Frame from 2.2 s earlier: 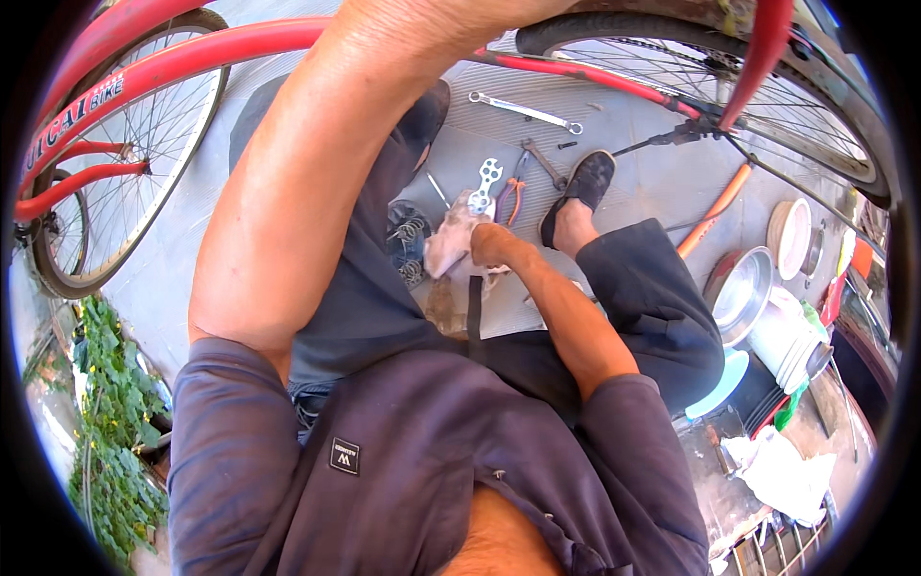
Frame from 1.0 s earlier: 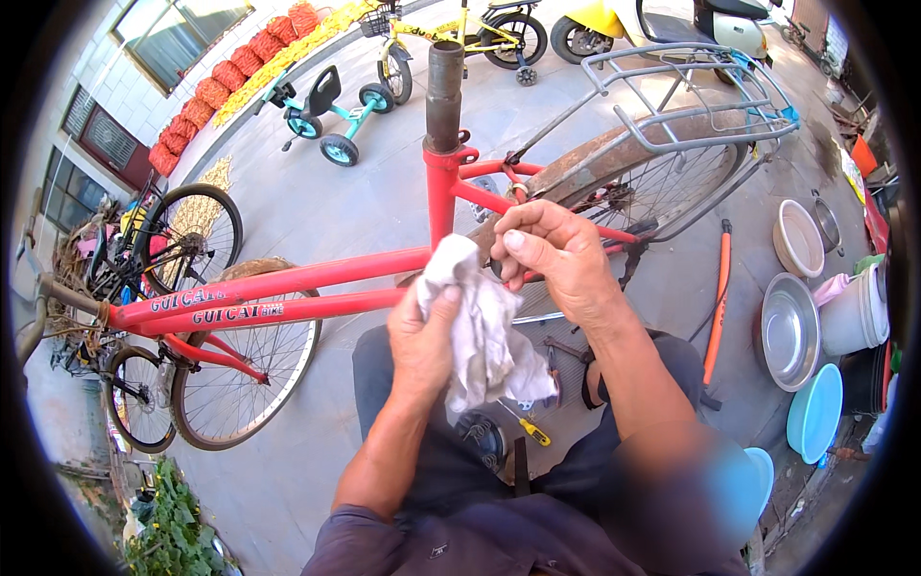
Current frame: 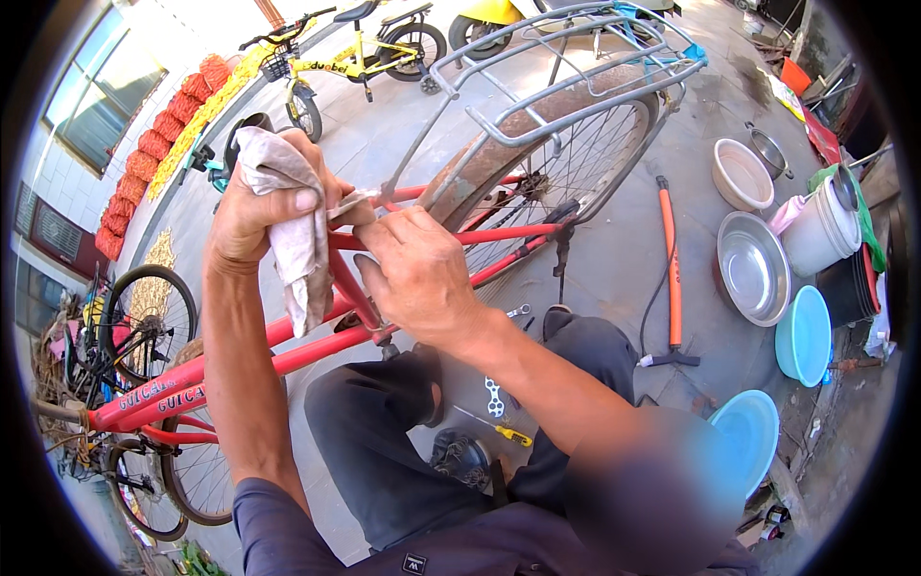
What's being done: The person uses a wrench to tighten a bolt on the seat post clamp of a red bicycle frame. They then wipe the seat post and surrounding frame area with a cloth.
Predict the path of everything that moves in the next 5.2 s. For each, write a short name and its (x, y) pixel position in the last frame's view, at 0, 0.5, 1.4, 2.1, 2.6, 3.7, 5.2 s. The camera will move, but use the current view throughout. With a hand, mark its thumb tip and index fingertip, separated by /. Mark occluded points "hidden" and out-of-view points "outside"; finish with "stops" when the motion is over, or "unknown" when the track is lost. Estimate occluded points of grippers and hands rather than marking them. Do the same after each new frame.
dirty white cloth: (294, 216) (300, 175) (283, 248) (309, 229) (322, 207) (302, 233) (319, 201)
left hand: (317, 199)/(313, 174) (318, 152)/(291, 149) (233, 202)/(249, 194) (263, 176)/(298, 138) (302, 185)/(302, 169) (274, 231)/(272, 182) (215, 143)/(257, 122)
right hand: (372, 255)/(368, 232) (383, 250)/(377, 233) (385, 246)/(371, 227) (387, 251)/(374, 231) (396, 247)/(375, 224) (391, 248)/(374, 225) (376, 246)/(369, 229)

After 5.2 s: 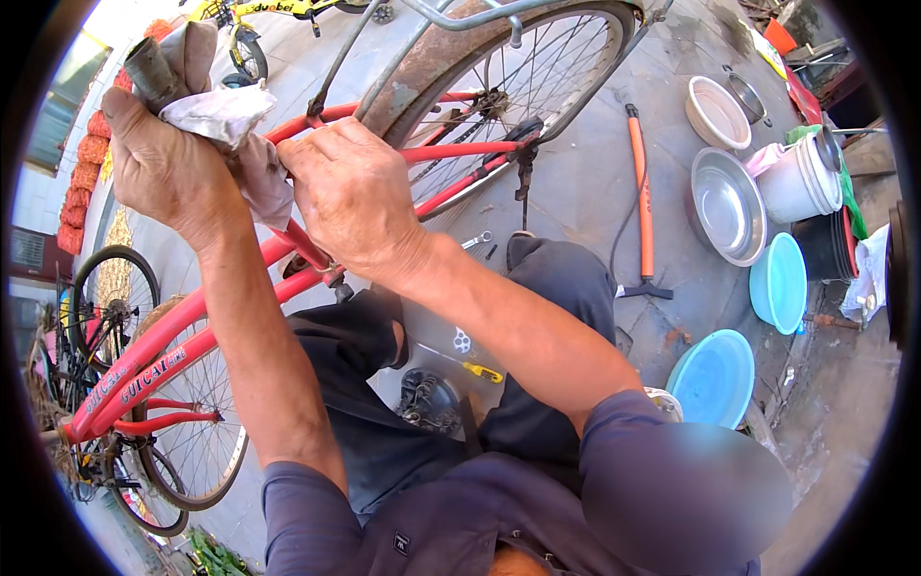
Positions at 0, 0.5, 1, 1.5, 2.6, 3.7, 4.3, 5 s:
dirty white cloth: (233, 132) (229, 146) (251, 133) (208, 93) (232, 87) (259, 219) (301, 201) (281, 88)
left hand: (113, 95)/(163, 61) (232, 145)/(156, 124) (234, 105)/(185, 94) (129, 72)/(179, 46) (207, 49)/(182, 50) (292, 249)/(265, 232) (298, 262)/(279, 243) (217, 162)/(211, 125)
right hand: (303, 176)/(292, 156) (314, 175)/(303, 163) (328, 176)/(304, 150) (322, 179)/(306, 160) (318, 188)/(310, 165) (269, 259)/(266, 200) (306, 180)/(308, 112) (297, 92)/(291, 22)

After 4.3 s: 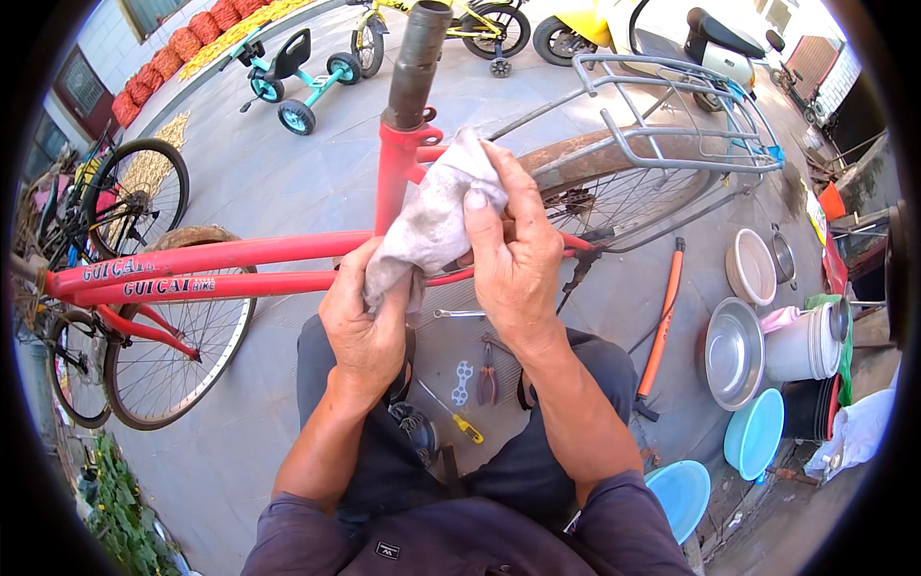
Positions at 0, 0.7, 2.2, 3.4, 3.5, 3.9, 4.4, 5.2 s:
dirty white cloth: (439, 216) (483, 118) (452, 119) (308, 149) (347, 130) (382, 120) (383, 102) (383, 99)
left hand: (401, 265)/(391, 239) (392, 140)/(391, 102) (424, 147)/(416, 112) (302, 147)/(293, 144) (335, 133)/(327, 125) (396, 121)/(391, 85) (395, 94)/(398, 77) (396, 95)/(403, 86)
right hand: (462, 203)/(486, 148) (499, 131)/(519, 71) (444, 112)/(449, 80) (504, 113)/(488, 125) (495, 123)/(486, 131) (455, 148)/(454, 147) stops

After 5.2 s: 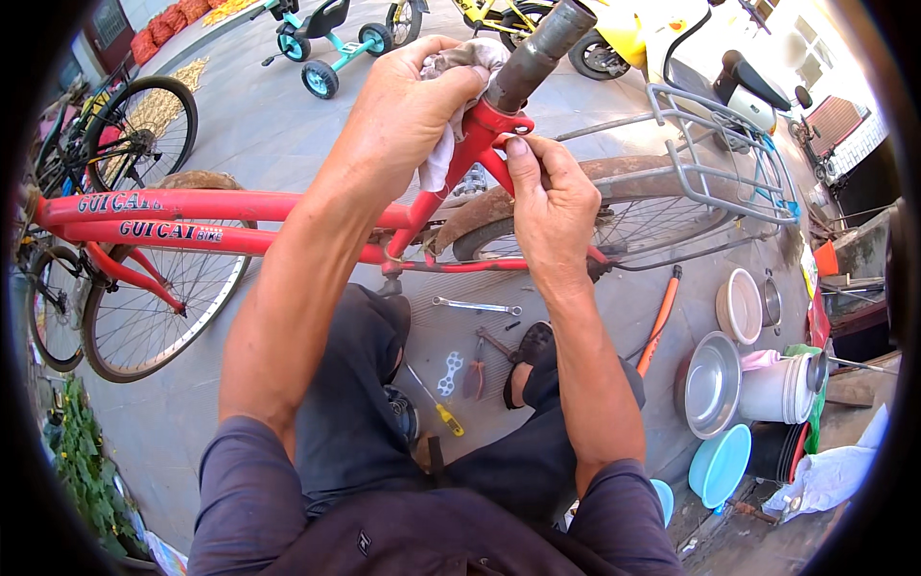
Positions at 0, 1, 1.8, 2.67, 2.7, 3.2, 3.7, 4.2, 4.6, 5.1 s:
dirty white cloth: (460, 75) (449, 99) (525, 109) (511, 109) (511, 109) (391, 129) (432, 230) (583, 143) (558, 101) (556, 102)
left hand: (479, 74)/(480, 67) (464, 120)/(464, 90) (555, 122)/(496, 64) (529, 117)/(495, 69) (526, 117)/(496, 70) (399, 88)/(397, 86) (345, 178)/(431, 132) (495, 125)/(492, 83) stops
right hand: (515, 143)/(511, 140) (506, 146)/(506, 139) (516, 156)/(517, 148) (511, 159)/(512, 148) (511, 159)/(512, 147) (532, 139)/(525, 134) (420, 218)/(440, 151) (599, 132)/(612, 90) (554, 142)/(542, 107) (551, 141)/(540, 107)

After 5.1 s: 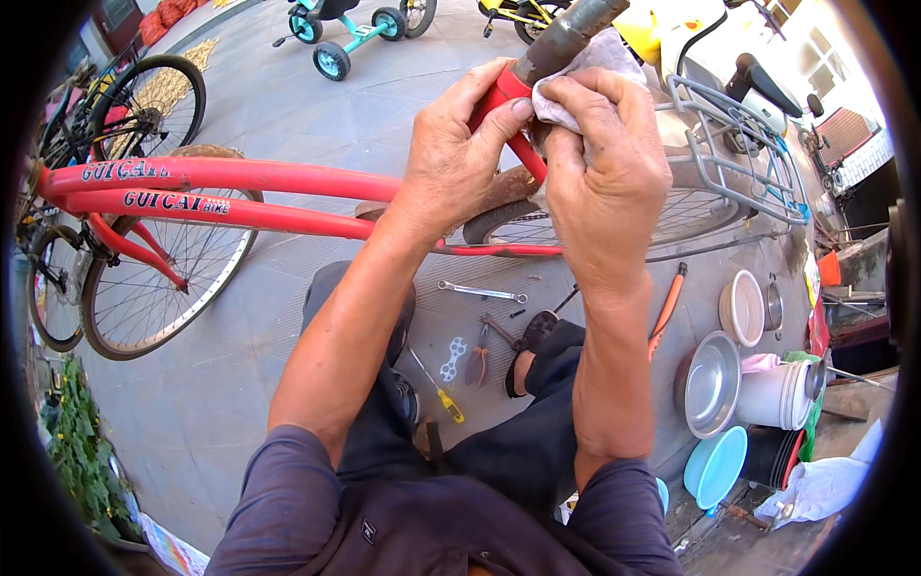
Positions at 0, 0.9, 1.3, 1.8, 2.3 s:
dirty white cloth: (583, 84) (590, 145) (504, 186) (517, 131) (522, 147)
left hand: (524, 105)/(517, 67) (482, 141)/(448, 86) (520, 227)/(472, 121) (516, 150)/(488, 64) (527, 144)/(473, 60)
right hand: (576, 122)/(568, 87) (611, 116)/(632, 96) (501, 161)/(506, 137) (548, 145)/(549, 132) (535, 136)/(535, 148)

